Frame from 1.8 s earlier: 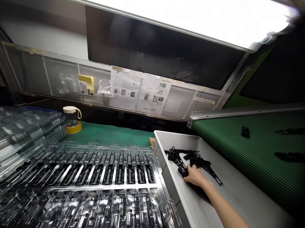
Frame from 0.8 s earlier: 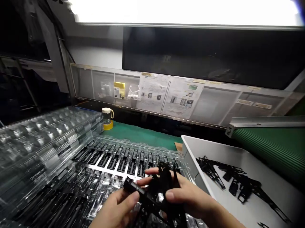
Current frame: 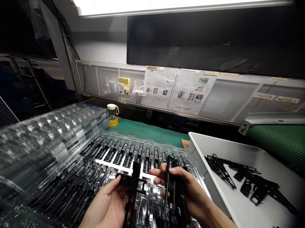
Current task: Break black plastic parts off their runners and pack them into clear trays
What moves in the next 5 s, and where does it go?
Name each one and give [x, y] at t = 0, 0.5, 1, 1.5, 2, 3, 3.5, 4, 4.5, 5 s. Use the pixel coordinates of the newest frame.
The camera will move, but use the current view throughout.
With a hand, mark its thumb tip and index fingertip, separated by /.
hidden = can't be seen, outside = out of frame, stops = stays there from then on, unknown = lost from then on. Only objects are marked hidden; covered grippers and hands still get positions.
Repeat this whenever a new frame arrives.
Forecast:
bunch of black plastic parts: [164, 193] [156, 202] [157, 203] [152, 202] [145, 200] [134, 201] [143, 202] [142, 204] [128, 198] [131, 199]
left hand: [126, 177]/[132, 175] [137, 182]/[147, 181] [140, 183]/[150, 196] [148, 198]/[146, 188] [147, 198]/[145, 183] [141, 198]/[137, 190] [151, 212]/[148, 201] [153, 218]/[143, 189] [135, 195]/[117, 176] [135, 200]/[123, 183]
right hand: [167, 172]/[161, 169] [155, 194]/[151, 183] [159, 186]/[156, 181] [158, 185]/[151, 173] [162, 191]/[152, 174] [185, 172]/[170, 162] unknown

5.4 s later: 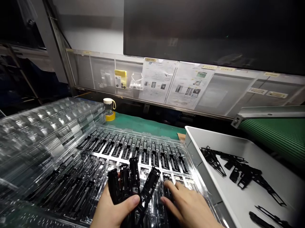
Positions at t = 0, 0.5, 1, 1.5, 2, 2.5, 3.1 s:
bunch of black plastic parts: [131, 190] [131, 190] [135, 190] [141, 193] [152, 191] [156, 192] [122, 201]
left hand: [137, 190]/[124, 174] [136, 190]/[125, 175] [136, 189]/[124, 173] [139, 190]/[140, 177] unknown
right hand: [167, 196]/[167, 189] [172, 192]/[170, 171] [160, 187]/[159, 184] [161, 175]/[153, 176] [155, 200]/[153, 189] [159, 197]/[157, 189] [135, 218]/[129, 212]

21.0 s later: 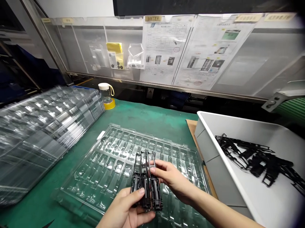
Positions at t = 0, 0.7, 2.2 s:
small bunch of black plastic parts: [146, 184] [104, 142] [109, 152]
left hand: [144, 187]/[147, 188] [108, 152]/[106, 158] [108, 151]/[107, 150]
right hand: [151, 168]/[147, 168] [153, 209]/[141, 175] [160, 220]/[139, 185]

